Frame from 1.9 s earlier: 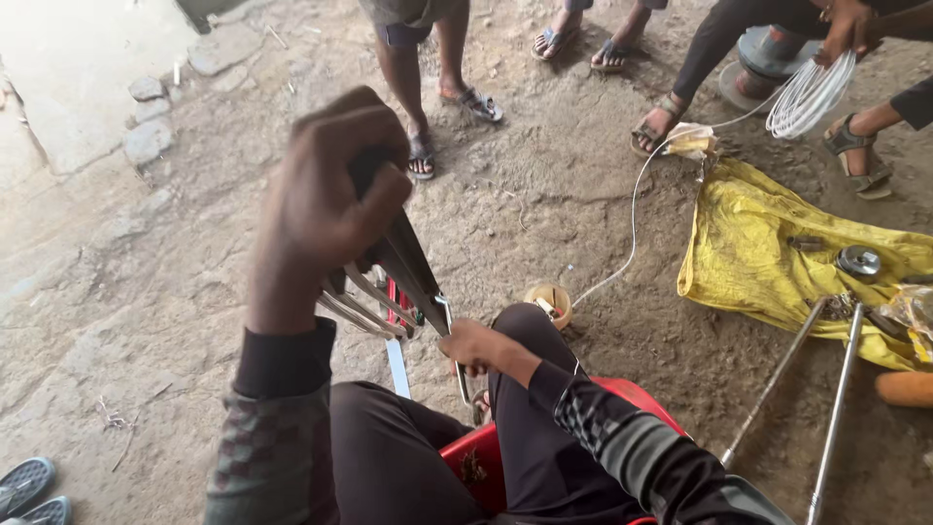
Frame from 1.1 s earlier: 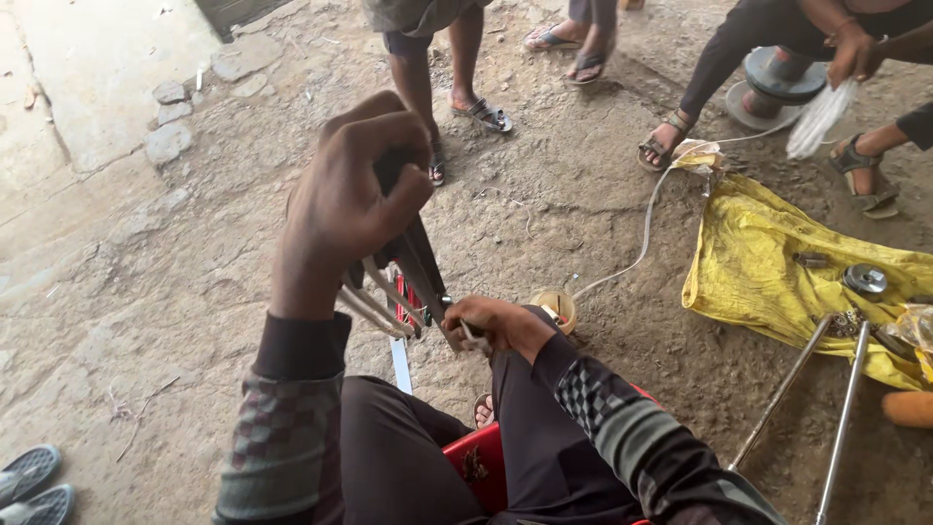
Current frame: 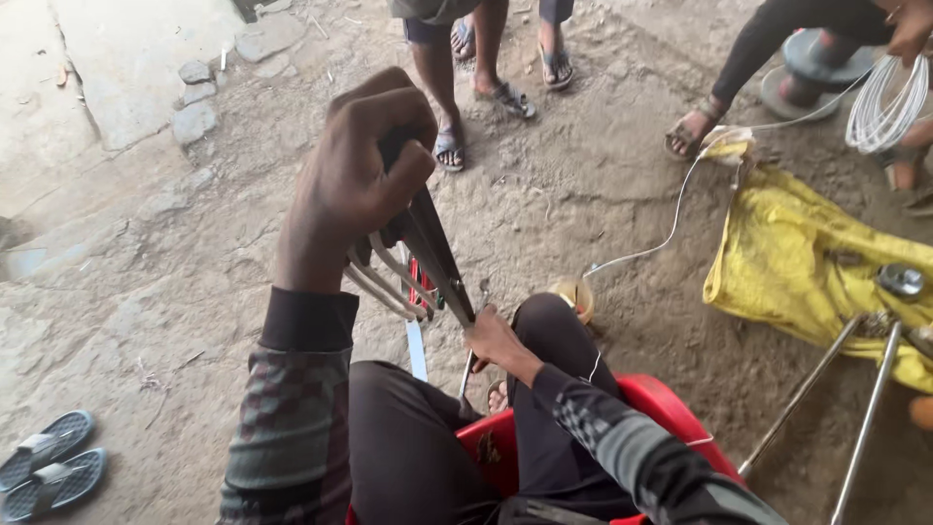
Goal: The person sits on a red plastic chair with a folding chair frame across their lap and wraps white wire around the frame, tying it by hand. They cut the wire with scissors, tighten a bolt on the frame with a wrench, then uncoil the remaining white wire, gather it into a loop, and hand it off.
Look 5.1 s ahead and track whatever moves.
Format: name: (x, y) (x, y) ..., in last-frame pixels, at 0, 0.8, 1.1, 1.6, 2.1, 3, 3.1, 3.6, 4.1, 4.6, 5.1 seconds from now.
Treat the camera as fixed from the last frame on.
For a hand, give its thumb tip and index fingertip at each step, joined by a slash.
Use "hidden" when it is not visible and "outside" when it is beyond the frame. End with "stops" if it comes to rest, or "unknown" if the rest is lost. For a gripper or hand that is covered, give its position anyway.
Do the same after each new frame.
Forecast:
black metal winding frame with pulleys: (423, 233) (426, 231) (433, 229) (441, 234) (422, 234) (419, 221) (417, 222) (424, 218) (437, 209) (423, 231) (425, 236)
silver wrench: (471, 357) (466, 356) (486, 342) (489, 304) (469, 362) (468, 360) (473, 353) (477, 355) (476, 346) (475, 321) (475, 352)
coil of white wire: (385, 280) (387, 276) (394, 275) (401, 278) (382, 278) (382, 275) (380, 277) (386, 271) (399, 263) (384, 284) (385, 288)
left hand: (423, 151)/(418, 141) (428, 150)/(421, 136) (444, 149)/(438, 140) (459, 156)/(449, 141) (426, 155)/(423, 145) (418, 147)/(411, 139) (417, 144)/(410, 139) (426, 147)/(413, 137) (439, 133)/(430, 126) (428, 151)/(419, 141) (431, 157)/(419, 150)
right hand: (468, 330)/(474, 325) (463, 331)/(479, 318) (474, 320)/(479, 330) (464, 303)/(469, 315) (469, 325)/(481, 323) (465, 325)/(477, 305) (459, 319)/(465, 312) (466, 322)/(482, 297) (462, 320)/(471, 316) (455, 314)/(457, 322) (467, 312)/(484, 305)

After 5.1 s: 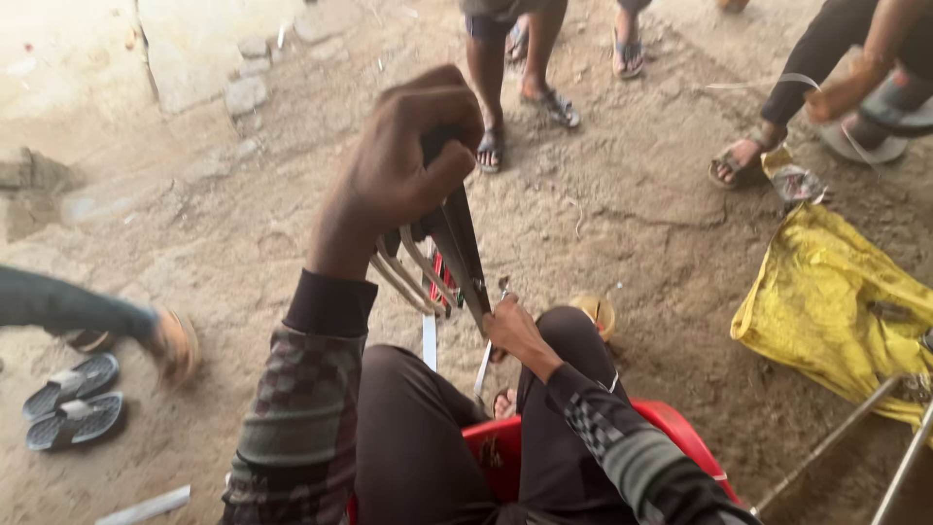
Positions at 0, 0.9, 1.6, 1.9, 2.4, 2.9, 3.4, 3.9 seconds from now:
black metal winding frame with pulleys: (455, 230) (486, 218) (490, 230) (490, 229) (500, 235) (478, 239) (465, 239) (509, 198)
silver wrench: (487, 354) (497, 350) (501, 334) (491, 354) (517, 342) (495, 306) (498, 299) (510, 330)
coil of white wire: (408, 277) (437, 266) (445, 274) (445, 276) (461, 278) (436, 279) (421, 280) hidden
left hand: (471, 152)/(460, 144) (507, 145)/(501, 135) (516, 158)/(510, 139) (524, 158)/(514, 139) (547, 162)/(535, 146) (509, 163)/(500, 149) (494, 161)/(489, 145) (490, 183)/(476, 159)
right hand: (483, 313)/(502, 308) (491, 312)/(508, 308) (490, 307)/(504, 298) (490, 311)/(500, 312) (491, 310)/(498, 325) (487, 295)/(500, 285) (487, 297)/(496, 294) (502, 271)/(498, 264)

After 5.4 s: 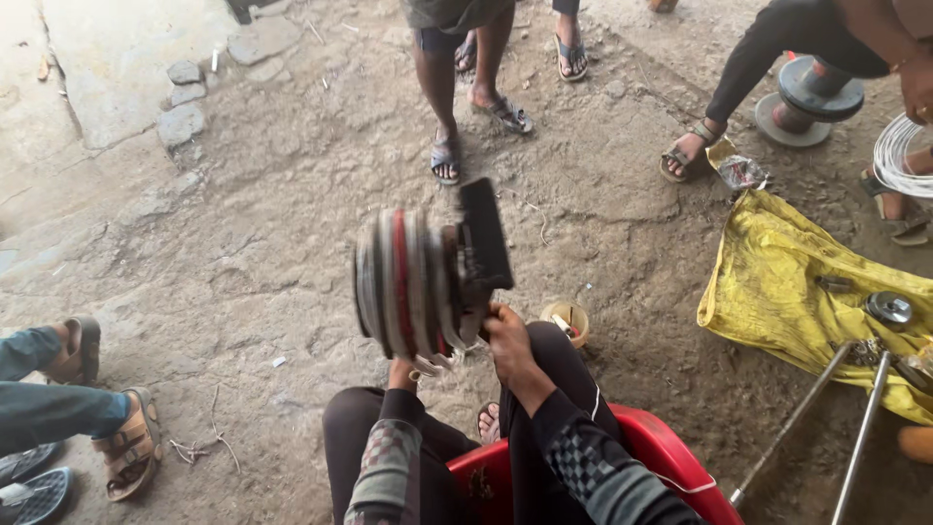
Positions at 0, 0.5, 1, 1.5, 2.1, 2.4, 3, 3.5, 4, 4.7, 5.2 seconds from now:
black metal winding frame with pulleys: (459, 277) (469, 291) (469, 281) (511, 268) (574, 311) (590, 292) (573, 289) (545, 286) (531, 287) (530, 273) (531, 284)
coil of white wire: (411, 287) (419, 297) (417, 288) (450, 278) (505, 318) (515, 308) (504, 309) (478, 300) (466, 293) (467, 281) (464, 292)
left hand: (431, 316)/(418, 299) (433, 333)/(426, 308) (426, 338)/(430, 324) (436, 299)/(441, 283) (469, 315)/(468, 321) (480, 315)/(477, 331) (463, 326)/(462, 333) (450, 352)/(450, 352) (450, 335)/(450, 335) (438, 323)/(445, 314) (431, 340)/(446, 324)
right hand: (474, 312)/(471, 305) (473, 331)/(479, 340) (473, 318)/(474, 324) (493, 320)/(496, 300) (512, 320)/(511, 303) (525, 320)/(521, 303) (551, 318)/(540, 301) (522, 332)/(526, 320) (517, 357)/(514, 349) (538, 310)/(517, 332) (536, 317)/(518, 343)

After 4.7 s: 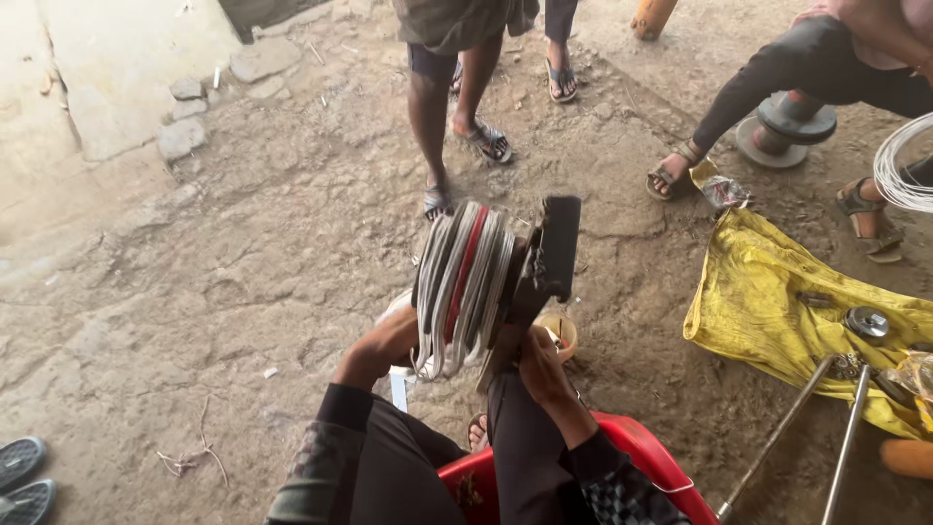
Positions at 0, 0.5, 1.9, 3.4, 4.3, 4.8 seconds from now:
black metal winding frame with pulleys: (519, 284) (520, 296) (506, 284) (489, 281) (433, 496) outside
coil of white wire: (458, 292) (456, 303) (445, 302) (322, 465) (225, 443) (315, 302)
left hand: (429, 332)/(437, 323) (423, 350)/(438, 335) (458, 400)/(448, 391) (308, 445)/(342, 451) (241, 435)/(270, 452) (362, 348)/(370, 373)
right hand: (527, 321)/(507, 342) (525, 328)/(508, 353) (504, 286)/(496, 296) (484, 253)/(475, 254) (471, 482)/(452, 463) (338, 203)/(328, 189)

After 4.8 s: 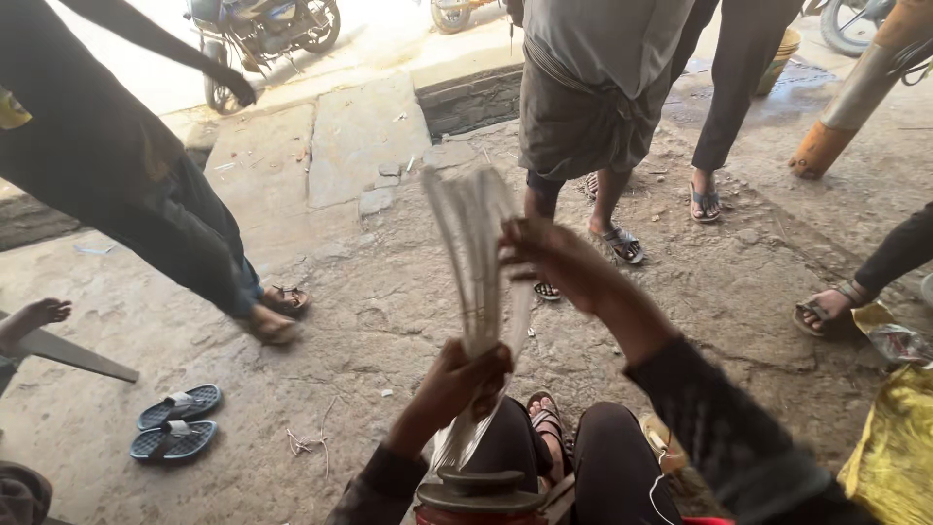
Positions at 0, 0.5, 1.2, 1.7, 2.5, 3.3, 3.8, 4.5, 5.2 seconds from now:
coil of white wire: (478, 306) (559, 259) (552, 349) (545, 341) (566, 326) (568, 351) (551, 356) (564, 358) (572, 347)
left hand: (500, 353)/(500, 378) (563, 368)/(558, 321) (535, 286)/(532, 257) (537, 282)/(536, 272) (556, 262)/(563, 275) (517, 262)/(496, 227) (483, 271)/(539, 283) (565, 284)/(534, 207) (485, 239)/(532, 243)
right hand: (521, 234)/(506, 233) (528, 203)/(530, 186) (572, 325)/(575, 314) (576, 304)/(590, 282) (598, 216)/(603, 207) (572, 244)/(585, 224) (573, 254)/(574, 252) (578, 242)/(587, 231) (599, 253)/(609, 247)

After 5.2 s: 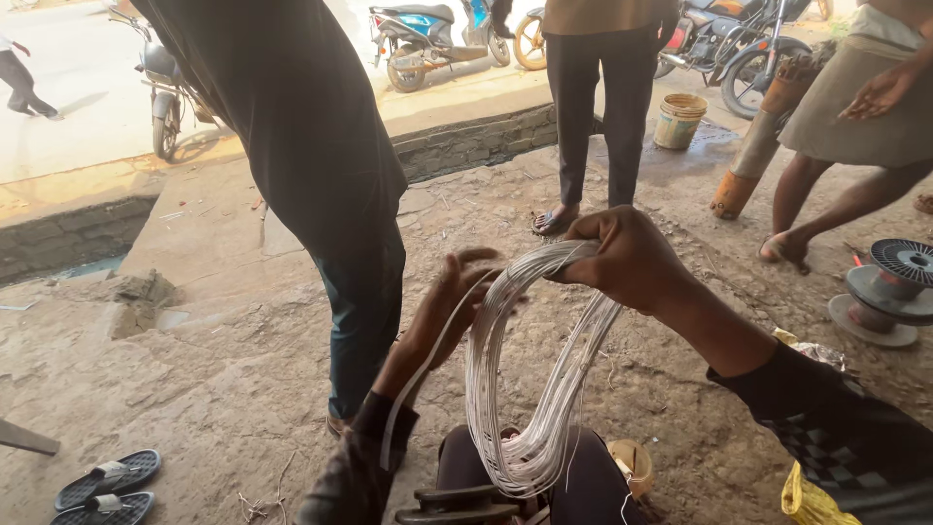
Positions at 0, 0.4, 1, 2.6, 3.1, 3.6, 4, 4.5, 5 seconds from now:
coil of white wire: (536, 365) (525, 367) (541, 370) hidden hidden (502, 331) (484, 322) (477, 326) (477, 324)
left hand: (453, 268)/(495, 271) (524, 295)/(522, 286) (464, 267)/(456, 252) unknown
right hand: (555, 277)/(563, 271) (548, 264)/(554, 261) (558, 247)/(570, 246) unknown

